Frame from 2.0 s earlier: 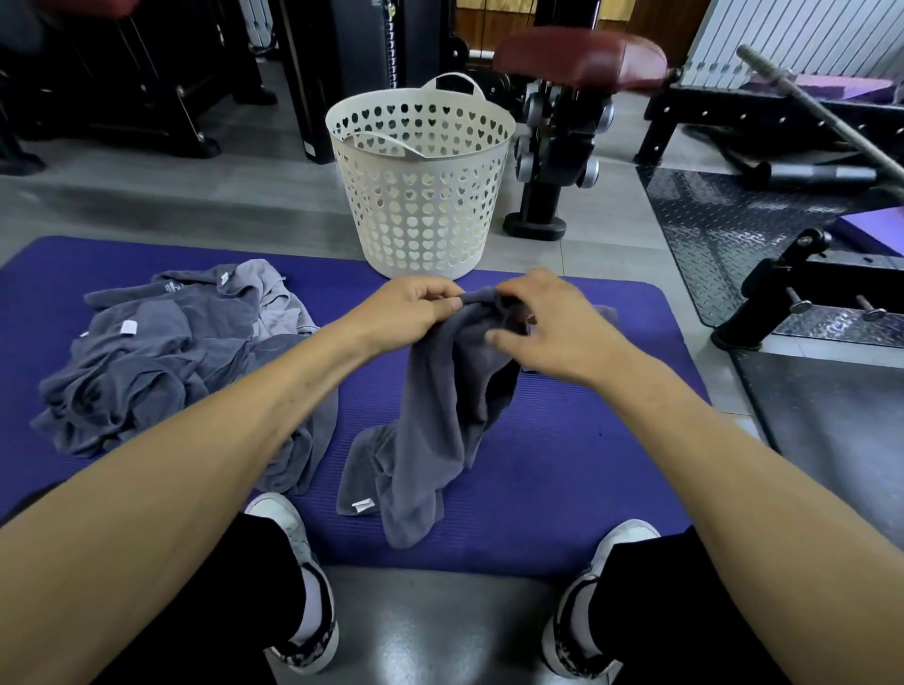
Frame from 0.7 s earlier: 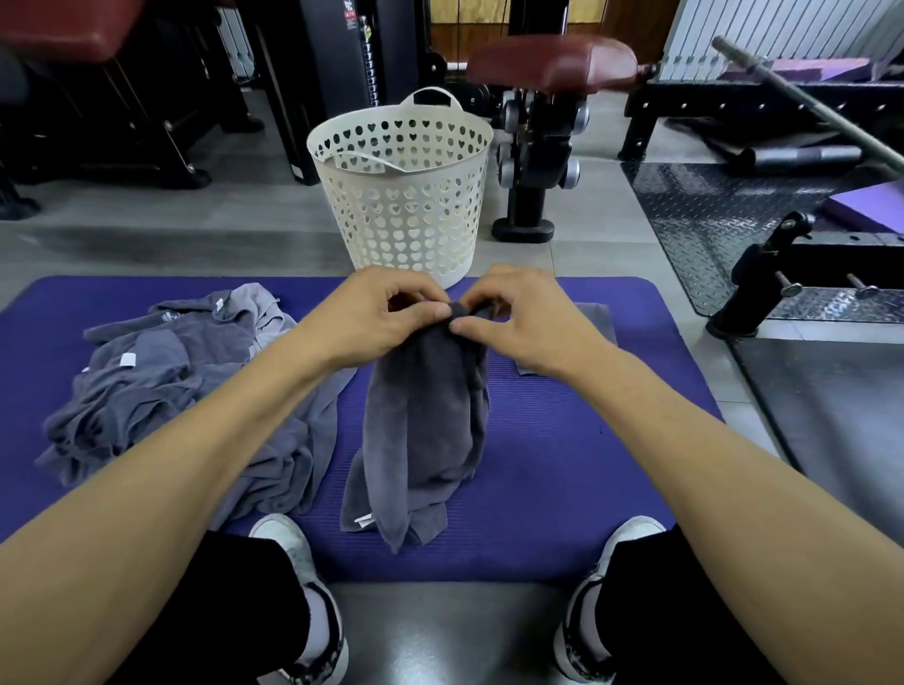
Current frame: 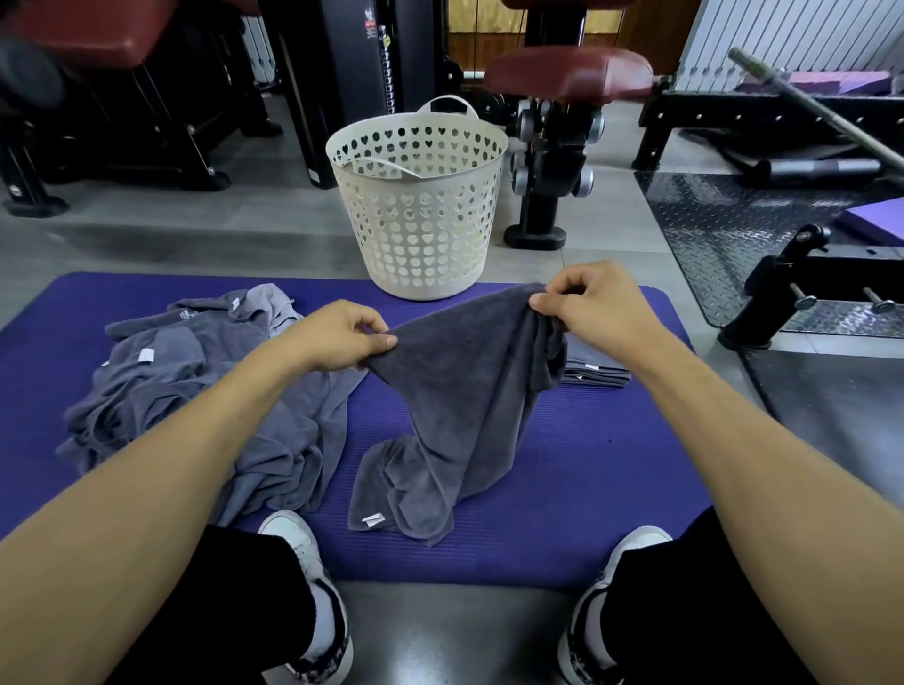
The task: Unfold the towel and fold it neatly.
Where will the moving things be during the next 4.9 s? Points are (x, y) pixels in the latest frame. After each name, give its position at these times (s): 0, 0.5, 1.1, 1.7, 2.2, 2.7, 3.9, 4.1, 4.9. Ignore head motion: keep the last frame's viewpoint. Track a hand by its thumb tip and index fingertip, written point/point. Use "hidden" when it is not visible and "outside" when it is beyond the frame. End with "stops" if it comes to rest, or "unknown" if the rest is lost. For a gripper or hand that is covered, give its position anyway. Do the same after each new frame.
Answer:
dark gray towel: (459, 403) (450, 436) (452, 413) (371, 105) outside outside (394, 209) (402, 341) (431, 522)
left hand: (395, 337)/(384, 349) (408, 344)/(404, 341) (385, 280)/(378, 288) unknown
right hand: (534, 296)/(543, 310) (535, 331)/(526, 332) (554, 271)/(556, 285) unknown

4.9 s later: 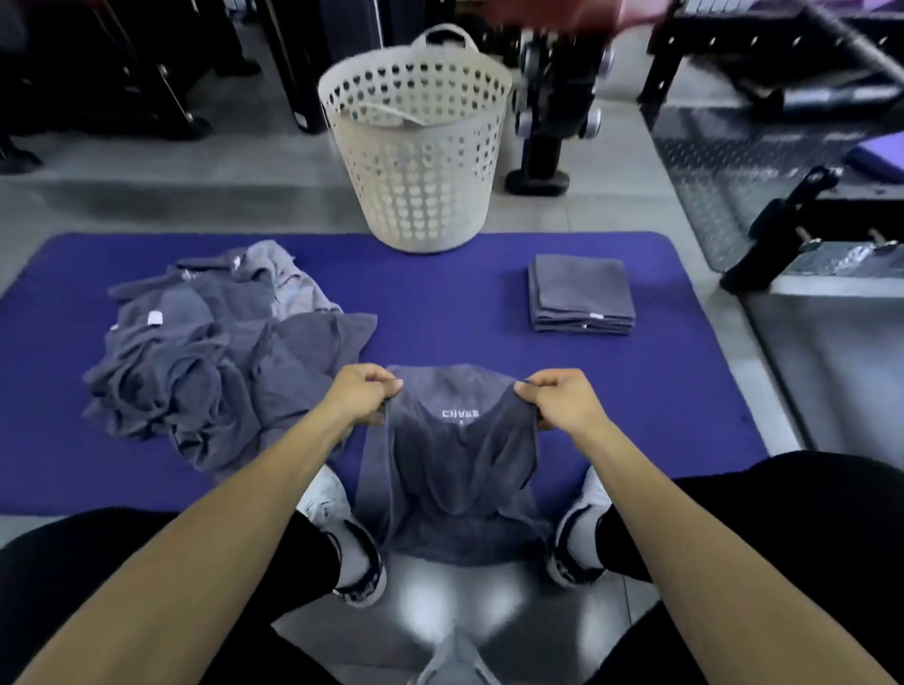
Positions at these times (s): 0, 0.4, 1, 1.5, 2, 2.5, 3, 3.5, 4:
dark gray towel: (455, 466) (447, 447) (443, 446) (445, 446) (477, 453) (477, 458) (471, 448) (463, 404) (489, 344)
left hand: (398, 386)/(397, 390) (386, 384)/(387, 384) (386, 367)/(385, 368) (386, 367)/(385, 368) (475, 386)/(475, 389) (473, 391)/(473, 390) (454, 381)/(458, 382) (394, 286)/(402, 287) (363, 260)/(374, 265)
right hand: (516, 388)/(523, 405) (481, 383)/(483, 389) (455, 380)/(453, 381) (463, 391)/(459, 388) (530, 388)/(531, 392) (529, 389)/(539, 388) (527, 380)/(530, 386) (537, 279)/(544, 292) (597, 254)/(598, 267)

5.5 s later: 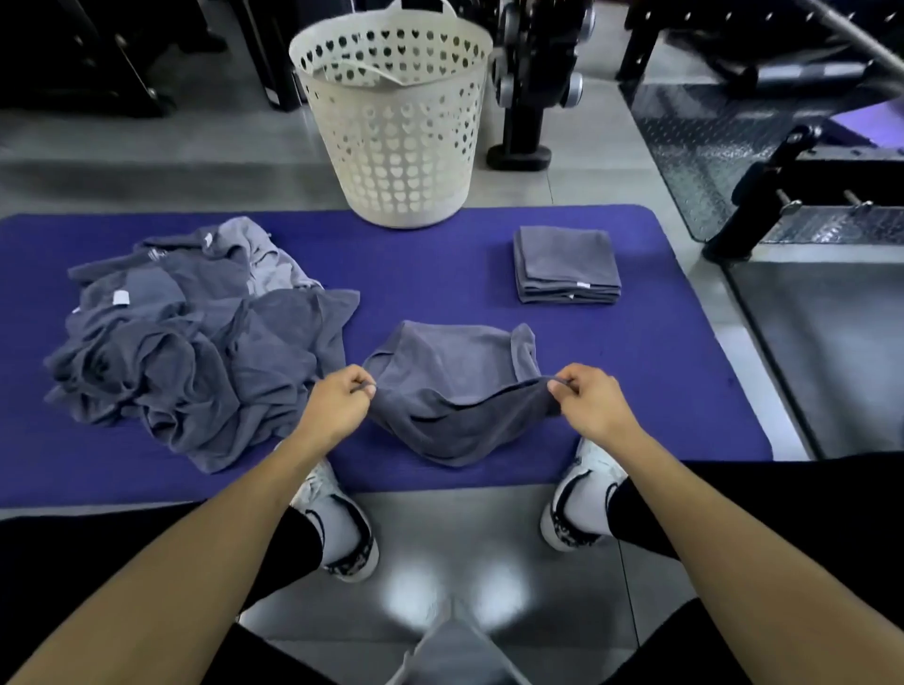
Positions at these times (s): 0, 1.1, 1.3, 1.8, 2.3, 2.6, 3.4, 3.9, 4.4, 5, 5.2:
dark gray towel: (455, 393) (455, 424) (455, 419) (460, 403) (467, 391) (465, 397) (467, 389) (460, 401) (456, 394) stops
left hand: (368, 391)/(374, 396) (490, 356)/(494, 338) (485, 360)/(489, 340) (486, 360)/(488, 344) (508, 328)/(508, 330) (503, 324)/(504, 325) (474, 319)/(476, 316) (396, 349)/(393, 337) (367, 344)/(368, 342) (375, 336)/(377, 331) (357, 326)/(360, 322)
right hand: (553, 384)/(556, 397) (540, 320)/(534, 319) (524, 325)/(510, 318) (537, 333)/(537, 330) (534, 325)/(532, 324) (560, 326)/(550, 323) (518, 316)/(522, 312) (429, 339)/(429, 337) (425, 334)/(423, 333) (403, 331)/(397, 321) (402, 332)/(396, 323)

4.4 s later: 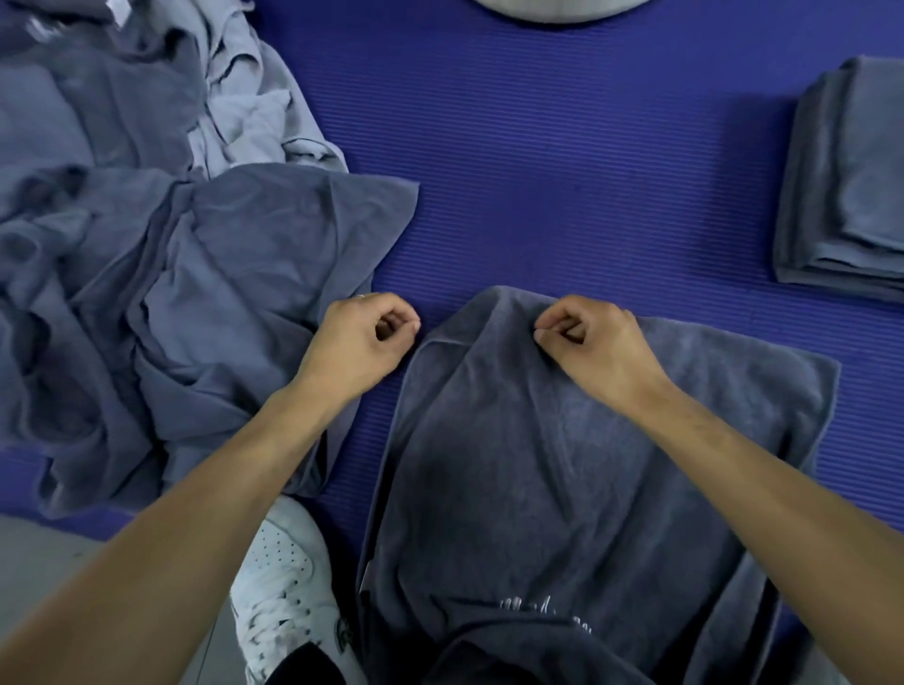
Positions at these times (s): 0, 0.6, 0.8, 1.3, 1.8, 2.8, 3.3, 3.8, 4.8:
dark gray towel: (579, 494) (581, 485) (583, 483) (577, 479) (583, 479) outside (595, 589) (642, 645) outside
left hand: (416, 326)/(419, 324) (436, 311)/(440, 298) (403, 276)/(409, 271) (388, 246)/(398, 252) (423, 268)/(420, 274) (621, 590)/(596, 581) outside outside outside
right hand: (540, 332)/(537, 333) (496, 320)/(485, 292) (491, 317)/(483, 292) (498, 316)/(491, 296) (503, 313)/(496, 297) outside outside outside outside

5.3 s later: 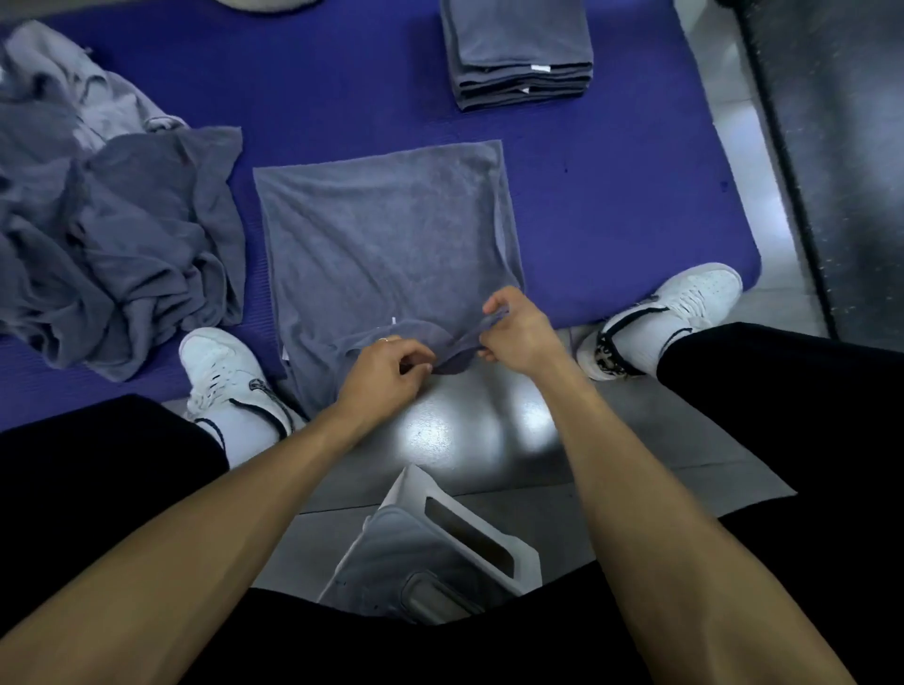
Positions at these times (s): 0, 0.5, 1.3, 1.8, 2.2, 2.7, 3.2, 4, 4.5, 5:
dark gray towel: (388, 261) (369, 261) (364, 258) (362, 259) (361, 261) (357, 258) (344, 254) (330, 327) outside (323, 109)
left hand: (425, 367)/(432, 361) (302, 426)/(308, 420) (305, 403)/(303, 407) (296, 403)/(288, 409) (294, 412)/(285, 412) (298, 395)/(297, 386) (236, 299)/(233, 300) outside outside (135, 112)/(135, 129)
right hand: (490, 340)/(484, 320) (393, 376)/(379, 365) (394, 376)/(387, 369) (385, 368)/(384, 364) (388, 369)/(389, 364) (389, 337)/(390, 331) (397, 252)/(410, 254) outside outside (515, 69)/(518, 97)

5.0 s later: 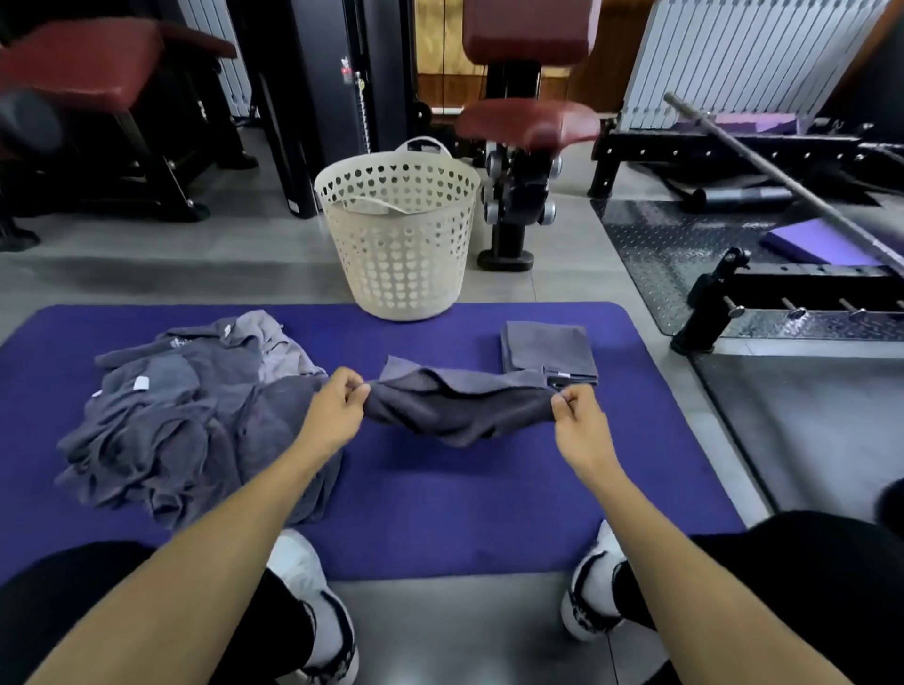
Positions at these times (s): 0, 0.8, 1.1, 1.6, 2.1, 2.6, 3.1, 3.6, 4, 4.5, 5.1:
dark gray towel: (459, 400) (453, 508) (456, 497) (477, 493) (479, 497) (480, 498) (477, 479) (496, 441) (488, 408) (483, 410) (460, 447)
left hand: (363, 388)/(360, 395) (414, 492)/(412, 482) (518, 501)/(519, 493) (521, 457)/(524, 460) (532, 450)/(529, 453) (534, 452)/(529, 452) (500, 400)/(496, 405) (441, 371)/(446, 368) (411, 344)/(408, 337) (405, 339)/(411, 339) (394, 356)/(393, 368)
right hand: (560, 398)/(561, 410) (522, 501)/(521, 497) (532, 496)/(530, 488) (539, 489)/(540, 505) (555, 526)/(555, 538) (555, 532)/(557, 546) (568, 489)/(570, 500) (571, 413)/(574, 416) (557, 356)/(560, 357) (555, 347)/(563, 346) (543, 367)/(552, 373)

